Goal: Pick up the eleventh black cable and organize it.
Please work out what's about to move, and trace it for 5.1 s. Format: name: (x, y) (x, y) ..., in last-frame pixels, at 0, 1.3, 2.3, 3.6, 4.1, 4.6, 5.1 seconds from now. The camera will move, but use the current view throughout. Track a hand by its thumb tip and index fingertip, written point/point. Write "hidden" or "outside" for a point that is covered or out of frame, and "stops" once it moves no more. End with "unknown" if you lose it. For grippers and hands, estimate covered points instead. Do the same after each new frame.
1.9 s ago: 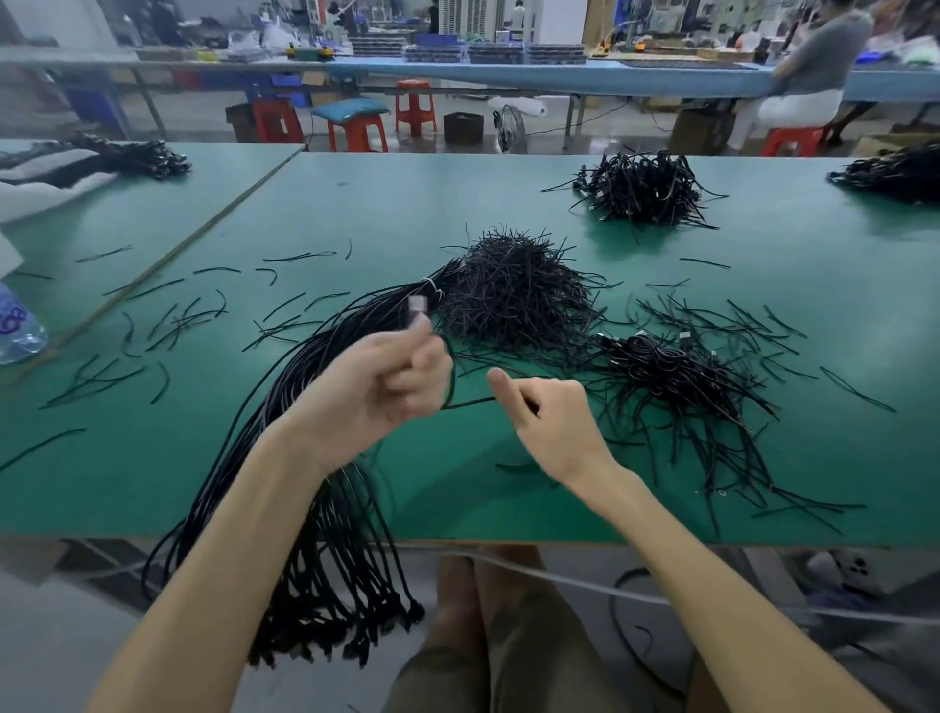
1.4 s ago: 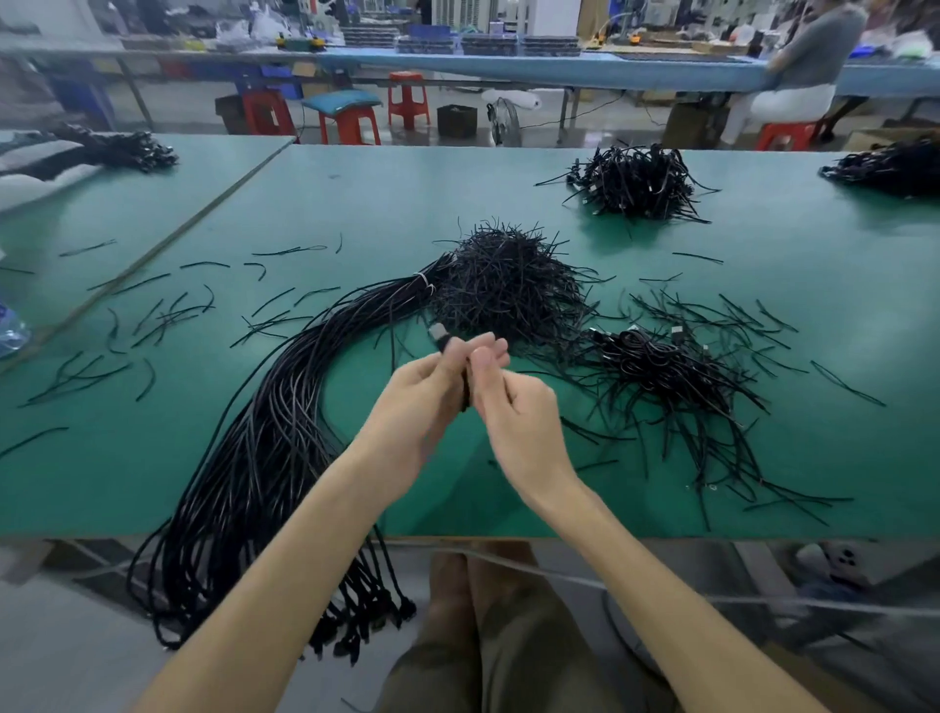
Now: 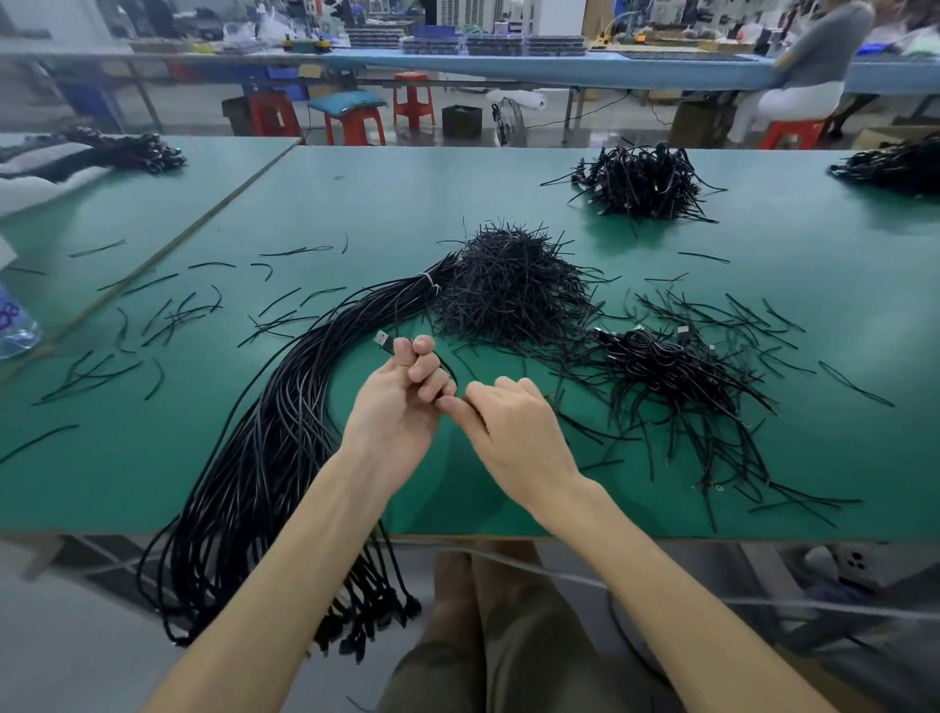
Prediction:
black USB cable: (433, 370) (459, 380) (446, 408) (414, 346) (412, 346) (417, 348) (419, 352)
short black twist tie: hidden hidden hidden (450, 388) (450, 388) (447, 400) (457, 360)
left hand: (406, 333)/(428, 349) (463, 379)/(472, 383) (464, 396)/(440, 417) (402, 351)/(415, 382) stops
right hand: (444, 397)/(479, 425) (479, 409)/(461, 377) (473, 417)/(465, 418) (475, 382)/(489, 385) (501, 382)/(495, 378) (473, 388)/(486, 393) (475, 359)/(476, 377)

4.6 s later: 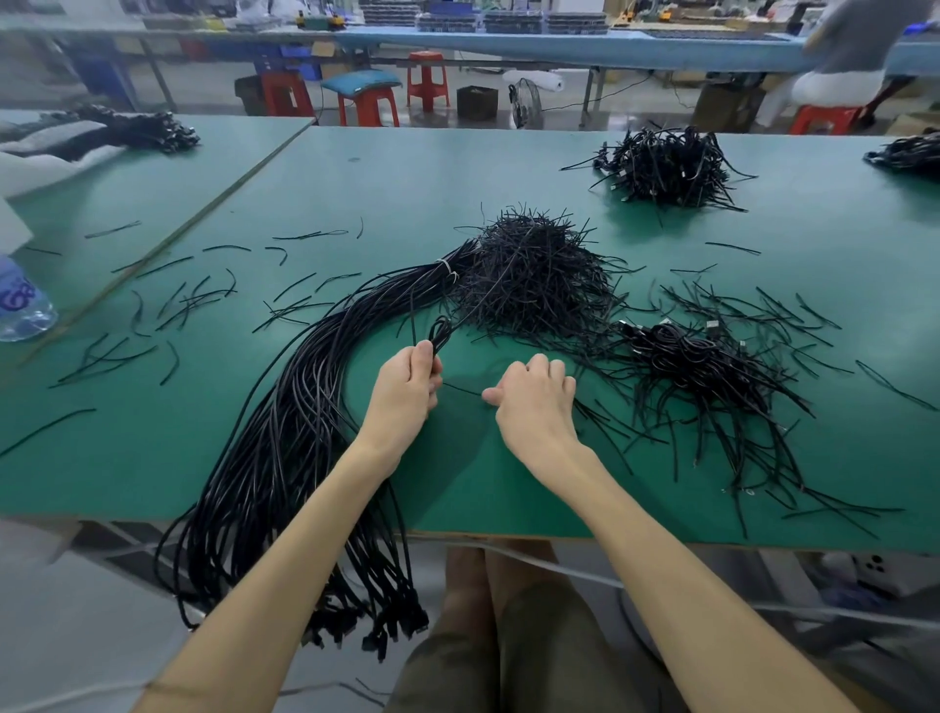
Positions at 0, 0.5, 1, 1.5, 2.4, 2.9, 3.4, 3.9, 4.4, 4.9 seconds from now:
black USB cable: (438, 337) (439, 340) (460, 351) (477, 369) (481, 374) (484, 380) (486, 375) (488, 391) (498, 375) (477, 403)
short black twist tie: (468, 391) (483, 351) (465, 373) (468, 384) hidden hidden (495, 378) (499, 390) stops
left hand: (426, 341)/(437, 374) (427, 343)/(440, 375) (447, 350)/(456, 386) (464, 356)/(465, 397) (467, 352)/(468, 406) (468, 360)/(463, 405) (485, 381)/(485, 379) (447, 412)/(501, 354) (523, 383)/(510, 366) (492, 351)/(495, 337)
right hand: (493, 379)/(506, 384) (498, 349)/(499, 367) (476, 370)/(481, 387) (461, 391)/(466, 349) (462, 393)/(474, 387) (473, 395)/(479, 396) (501, 379)/(496, 395) (507, 392)/(505, 403) (507, 402)/(484, 396) (497, 400)/(500, 412)

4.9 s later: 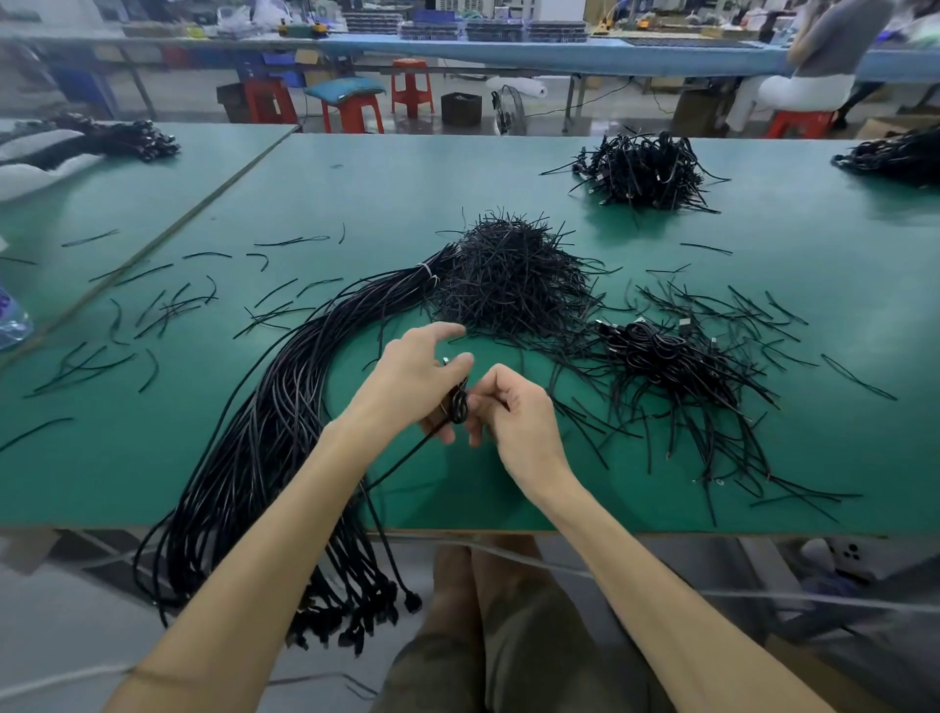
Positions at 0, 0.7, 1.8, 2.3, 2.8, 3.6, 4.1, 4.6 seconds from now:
black USB cable: (455, 404) (493, 377) (484, 360) (480, 394) (493, 373) (500, 380) (641, 327) hidden
black USB cable: hidden hidden hidden hidden hidden hidden (388, 349) (439, 408)
left hand: (469, 354)/(472, 340) (495, 371)/(458, 415) (503, 354)/(471, 361) (481, 364)/(480, 379) (487, 366)/(447, 407) (483, 384)/(452, 414) (380, 379)/(365, 393) (487, 364)/(487, 377)
right hand: (474, 402)/(478, 413) (499, 380)/(501, 395) (485, 393)/(478, 400) (488, 392)/(489, 407) (488, 383)/(486, 398) (501, 341)/(496, 374) (642, 331)/(667, 323) (515, 383)/(497, 305)

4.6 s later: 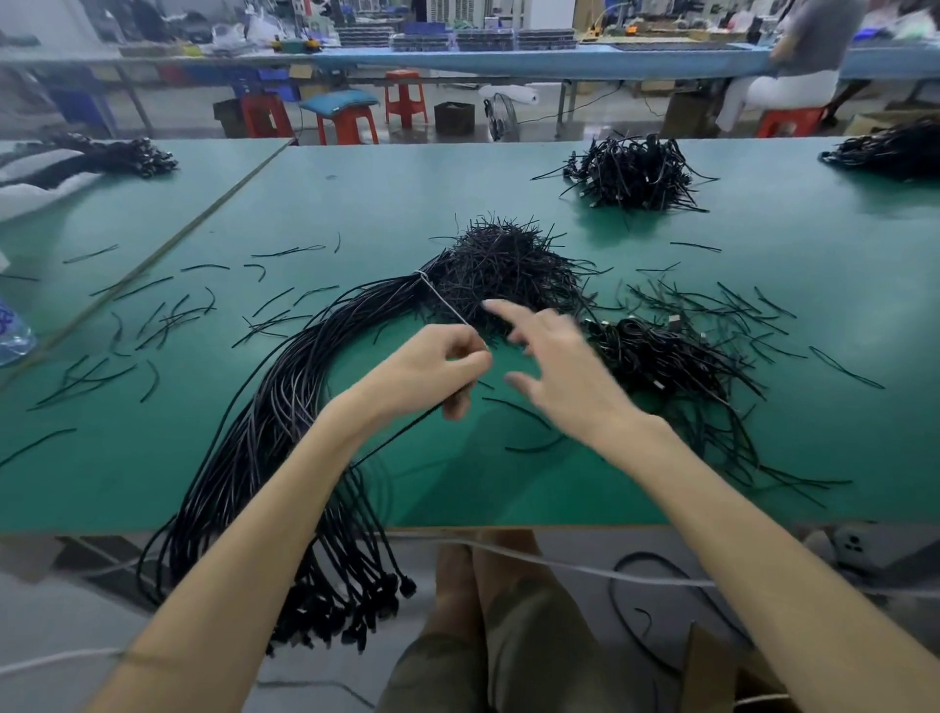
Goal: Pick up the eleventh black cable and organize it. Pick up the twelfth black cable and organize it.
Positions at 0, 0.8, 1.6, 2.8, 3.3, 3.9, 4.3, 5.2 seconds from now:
black USB cable: (433, 407) (493, 384) (463, 341) (485, 385) (445, 361) (475, 352) (443, 363) (442, 355)
left hand: (479, 364)/(479, 375) (440, 398)/(425, 432) (377, 323)/(413, 331) (493, 396)/(508, 424) (420, 314)/(445, 315) (473, 358)/(495, 371) (403, 301)/(412, 331) (420, 321)/(439, 320)
right hand: (507, 382)/(488, 306) (643, 311)/(608, 333) (531, 364)/(513, 372) (517, 325)/(559, 388) (476, 361)/(514, 425) (487, 317)/(513, 388) (480, 353)/(535, 402) (450, 367)/(488, 416)

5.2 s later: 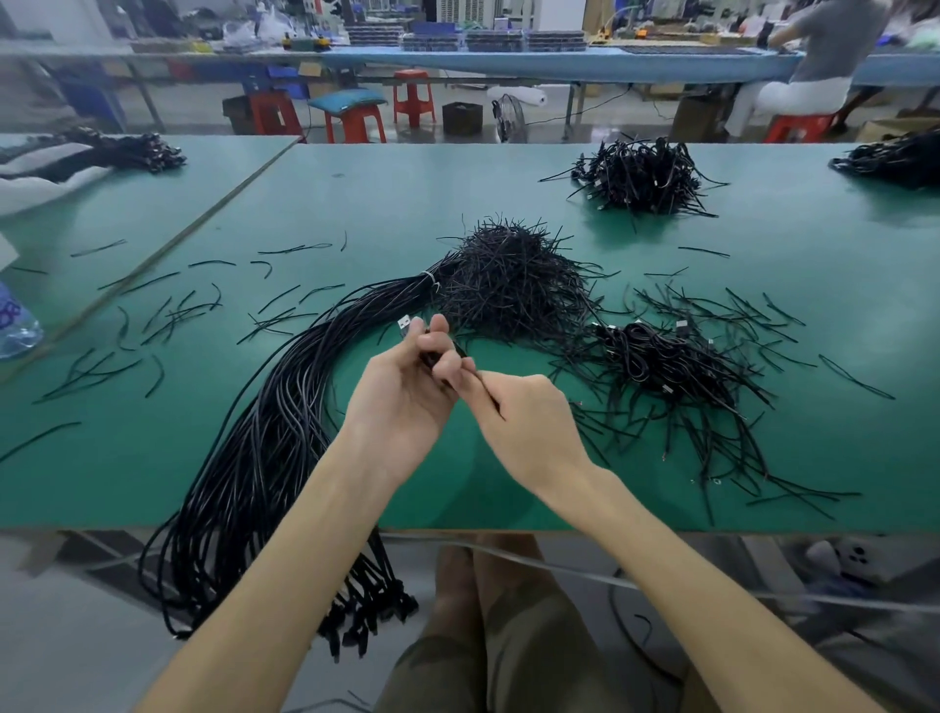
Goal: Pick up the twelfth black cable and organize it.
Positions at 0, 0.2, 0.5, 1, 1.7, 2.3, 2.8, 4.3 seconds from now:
black USB cable: (448, 357) (454, 364) (456, 371) (467, 381) (469, 420) (470, 412) (420, 353) (440, 365)
short black twist tie: (460, 377) (460, 377) (460, 377) (460, 377) (460, 377) (460, 377) (460, 377) (440, 382)
left hand: (427, 322)/(446, 322) (418, 326)/(431, 346) (434, 335)/(455, 356) (460, 369)/(460, 378) (467, 403)/(456, 438) (467, 394)/(461, 439) (409, 357)/(412, 391) (426, 364)/(418, 398)
right hand: (456, 370)/(493, 420) (442, 398)/(482, 415) (442, 394)/(442, 358) (469, 398)/(465, 368) (502, 430)/(472, 416) (513, 420)/(477, 411) (485, 376)/(505, 364) (441, 384)/(457, 375)

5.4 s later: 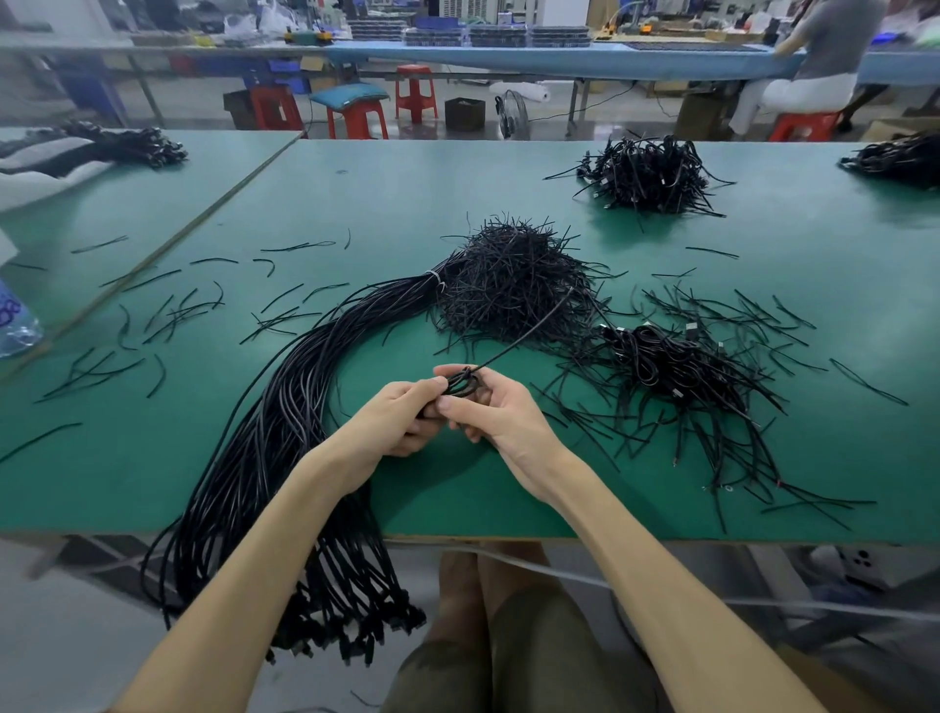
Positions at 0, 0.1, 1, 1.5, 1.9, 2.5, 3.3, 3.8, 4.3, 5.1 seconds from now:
black USB cable: (458, 385) (455, 384) (451, 384) (443, 375) (447, 380) (456, 389) (449, 384) (470, 386) (492, 373) (481, 388)
short black twist tie: hidden hidden hidden (440, 391) hidden hidden (459, 384) (476, 386) hidden hidden
left hand: (442, 380)/(428, 418) (439, 377)/(427, 415) (435, 377)/(420, 412) (429, 367)/(414, 407) (432, 368)/(415, 410) (441, 371)/(422, 420) (429, 368)/(444, 391) (459, 392)/(448, 372) (487, 369)/(485, 370) (472, 397)/(469, 386)
right hand: (437, 404)/(437, 375) (435, 401)/(435, 378) (448, 399)/(435, 399) (429, 401)/(447, 393) (439, 401)/(438, 387) (454, 400)/(455, 400) (470, 385)/(476, 404) (484, 388)/(488, 405) (483, 386)/(474, 391) (500, 407)/(495, 403)

